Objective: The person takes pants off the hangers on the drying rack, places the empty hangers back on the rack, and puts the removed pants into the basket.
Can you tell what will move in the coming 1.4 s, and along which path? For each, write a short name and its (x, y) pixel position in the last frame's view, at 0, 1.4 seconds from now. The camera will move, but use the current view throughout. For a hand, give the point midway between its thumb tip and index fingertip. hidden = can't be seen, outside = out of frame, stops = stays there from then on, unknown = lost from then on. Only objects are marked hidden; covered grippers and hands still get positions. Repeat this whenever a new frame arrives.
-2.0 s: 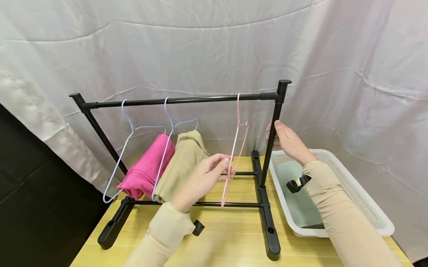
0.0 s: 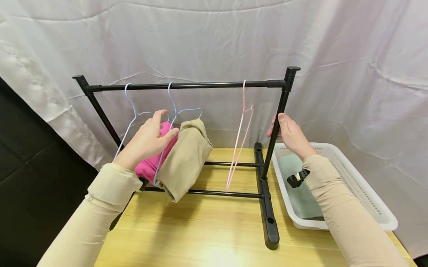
left hand: (173, 120) (178, 131)

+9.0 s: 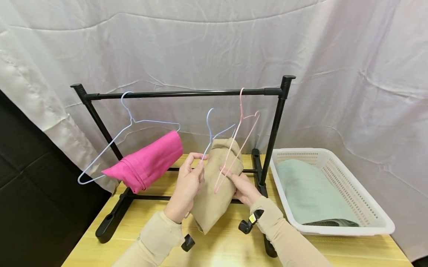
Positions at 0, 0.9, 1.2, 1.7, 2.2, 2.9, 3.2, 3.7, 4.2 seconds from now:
light blue wire hanger: (213, 156) (210, 150) (209, 150) stops
khaki pants: (215, 185) (216, 178) (218, 178) (218, 177) (221, 177) (222, 177) (224, 177) (225, 177) (220, 179)
left hand: (207, 159) (204, 153) (202, 153) stops
right hand: (224, 169) (227, 170) (228, 170) (233, 169) (234, 169) (238, 165) (247, 166) (247, 170) (236, 182)

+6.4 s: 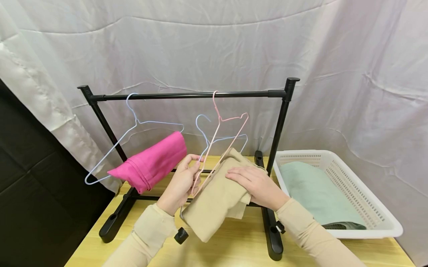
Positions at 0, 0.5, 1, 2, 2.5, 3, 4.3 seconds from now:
light blue wire hanger: (211, 162) (210, 163) (211, 166) (212, 166) (212, 166) (198, 174) (189, 164)
khaki pants: (221, 194) (223, 193) (228, 192) (238, 188) (243, 185) (258, 183) (280, 187)
left hand: (203, 161) (198, 165) (197, 169) (198, 172) (199, 173) (191, 171) (184, 165)
right hand: (231, 184) (234, 178) (240, 175) (258, 168) (261, 167) (272, 153) (296, 142)

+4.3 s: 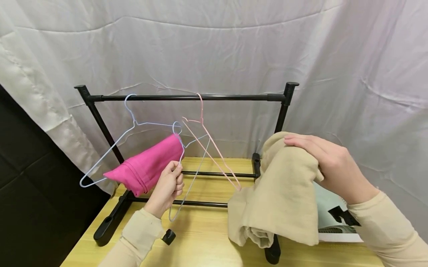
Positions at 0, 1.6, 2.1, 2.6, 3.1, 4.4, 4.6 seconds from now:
khaki pants: (280, 191) hidden hidden hidden (314, 182) (316, 189) (316, 189)

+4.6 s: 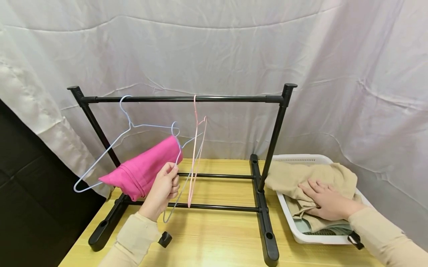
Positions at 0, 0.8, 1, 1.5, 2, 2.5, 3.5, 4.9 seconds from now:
pink wire hanger: (197, 151) (197, 151) (197, 151) (197, 151) (197, 151) (197, 151) (197, 151) (217, 152)
light blue wire hanger: (183, 166) (185, 163) (184, 161) (180, 152) (178, 147) (176, 143) (183, 140) (213, 144)
left hand: (179, 169) (181, 165) (181, 163) (177, 155) (175, 151) (173, 147) (183, 141) (213, 146)
right hand: (302, 197) (302, 199) (301, 194) (288, 166) (276, 148) (271, 142) stops

